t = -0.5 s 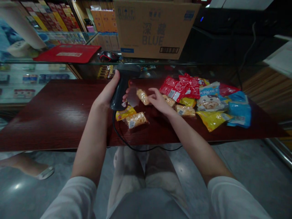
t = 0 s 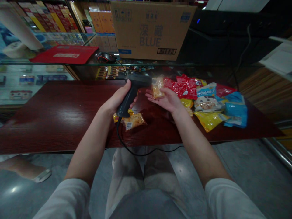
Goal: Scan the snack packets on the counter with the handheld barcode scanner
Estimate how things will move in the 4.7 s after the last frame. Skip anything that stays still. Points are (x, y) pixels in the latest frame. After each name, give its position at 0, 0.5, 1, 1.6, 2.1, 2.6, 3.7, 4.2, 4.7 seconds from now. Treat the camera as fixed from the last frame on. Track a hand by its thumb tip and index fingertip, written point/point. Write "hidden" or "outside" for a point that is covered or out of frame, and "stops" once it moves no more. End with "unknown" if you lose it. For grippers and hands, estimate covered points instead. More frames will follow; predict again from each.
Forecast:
black handheld barcode scanner: (133, 91) (134, 92) (125, 87) (108, 82) (119, 92) (126, 93) (119, 93) (111, 90) (109, 87)
clear-wrapped golden pastry: (158, 87) (156, 91) (163, 82) (154, 90) (149, 96) stops
clear-wrapped golden pastry: (134, 121) (134, 121) (134, 121) (134, 121) (135, 115) (161, 84) (160, 90) (162, 91) (162, 91)
yellow and brown cartoon snack packet: (120, 116) (120, 116) (120, 116) (120, 116) (120, 116) (120, 116) (120, 116) (131, 107) (140, 94)
left hand: (131, 75)/(140, 93) (133, 77)/(139, 95) (123, 73)/(132, 90) (100, 69)/(117, 85) (115, 77)/(128, 92) (121, 78)/(134, 93) (119, 81)/(128, 93) (105, 74)/(118, 89) (102, 72)/(118, 87)
right hand: (158, 87)/(151, 88) (155, 90)/(151, 92) (161, 86)/(163, 81) (139, 111)/(138, 104) (138, 120)/(137, 111) (157, 90)/(164, 81) (157, 93)/(160, 81) (136, 114)/(138, 102) (146, 95)/(149, 96)

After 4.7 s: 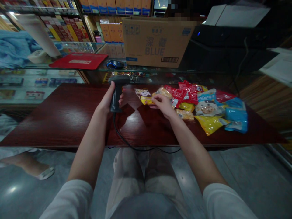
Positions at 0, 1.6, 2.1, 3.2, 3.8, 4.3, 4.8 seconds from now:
black handheld barcode scanner: (117, 90) (131, 99) (131, 98) (191, 105) (197, 108) (175, 105) (168, 104)
yellow and brown cartoon snack packet: (146, 97) (157, 92) (171, 86) (170, 87) (169, 86) (139, 86) (138, 97)
left hand: (113, 77)/(125, 90) (130, 85)/(139, 100) (130, 85)/(139, 99) (168, 97)/(167, 97) (169, 93)/(161, 87) (135, 86)/(142, 89) (136, 93)/(139, 94)
right hand: (150, 98)/(153, 99) (161, 93)/(160, 94) (178, 86)/(178, 87) (185, 113)/(186, 107) (201, 106)/(192, 111) (176, 103)/(171, 108) (165, 103)/(162, 105)

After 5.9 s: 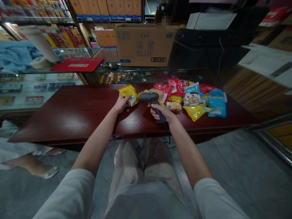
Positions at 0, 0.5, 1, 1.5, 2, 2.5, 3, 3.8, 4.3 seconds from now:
black handheld barcode scanner: (154, 103) (154, 104) (163, 97) (166, 97) (169, 100) (168, 101) (164, 103) (168, 100) (168, 100)
yellow and brown cartoon snack packet: (129, 95) (130, 95) (121, 95) (110, 93) (100, 95) stops
left hand: (133, 95)/(128, 91) (132, 94)/(127, 89) (116, 93)/(103, 85) (123, 96)/(124, 91) (143, 96)/(140, 92) (138, 85)/(146, 90) (135, 84)/(145, 88) (123, 90)/(119, 79) (116, 91)/(108, 81)
right hand: (150, 105)/(149, 106) (150, 106)/(148, 107) (160, 97)/(162, 102) (163, 96)/(164, 101) (166, 99)/(167, 104) (164, 100)/(166, 106) (162, 104)/(160, 105) (166, 101)/(166, 104) (167, 100)/(167, 104)

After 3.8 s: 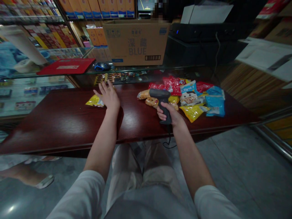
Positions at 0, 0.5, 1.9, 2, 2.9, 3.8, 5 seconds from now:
clear-wrapped golden pastry: (144, 94) (144, 94) (141, 90) (141, 90) (103, 96) (100, 98) (100, 98)
clear-wrapped golden pastry: (152, 102) (152, 102) (152, 102) (152, 102) (152, 102) (139, 91) (125, 92)
left hand: (115, 92)/(111, 81) (108, 94)/(99, 83) (141, 97)/(136, 88) (141, 97)/(136, 88) (119, 97)/(113, 93) (139, 90)/(140, 96) (126, 95)/(123, 89)
right hand: (160, 103)/(161, 106) (161, 102)/(162, 105) (157, 106)/(158, 107) (157, 106)/(158, 107) (163, 99)/(163, 103) (161, 102)/(158, 102) (161, 102)/(157, 101)

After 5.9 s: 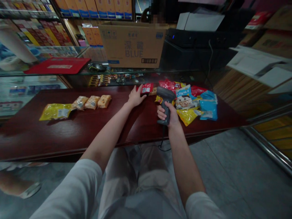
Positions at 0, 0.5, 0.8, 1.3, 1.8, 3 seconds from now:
black handheld barcode scanner: (166, 102) (163, 102) (160, 105) stops
red snack packet: (147, 89) (144, 99) (137, 99) (136, 93) (137, 94) (104, 85)
left hand: (145, 97)/(141, 87) (141, 105)/(139, 96) (138, 105)/(132, 90) (134, 94)/(133, 87) (133, 95)/(133, 87) (108, 91)/(97, 84)
right hand: (163, 101)/(159, 102) (160, 103)/(156, 103) (156, 106)/(152, 106) (154, 108)/(152, 107) (154, 108)/(152, 109) (156, 106)/(152, 105)

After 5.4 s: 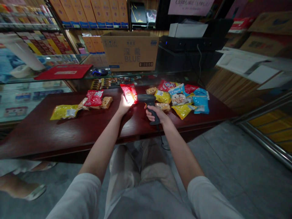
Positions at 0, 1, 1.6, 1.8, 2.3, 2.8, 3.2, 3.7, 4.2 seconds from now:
black handheld barcode scanner: (151, 106) (153, 105) (175, 102) (181, 105) (179, 104) (148, 103) (146, 106) stops
red snack packet: (129, 94) (107, 96) (106, 98) stops
small yellow snack packet: (163, 96) (163, 96) (163, 96) (166, 94) (161, 92) (128, 98) (123, 102) (124, 103) (126, 103)
left hand: (135, 101)/(129, 93) (118, 101)/(115, 95) (150, 98)/(148, 95) (161, 99)/(155, 95) (154, 100)/(149, 93) (131, 99)/(129, 95) (133, 103)/(129, 98) (134, 105)/(131, 98) (134, 107)/(132, 100)
right hand: (146, 106)/(145, 108) (150, 105)/(147, 106) (172, 103)/(168, 104) (178, 104)/(175, 105) (176, 104)/(172, 106) (144, 103)/(143, 105) (143, 108)/(143, 109) stops

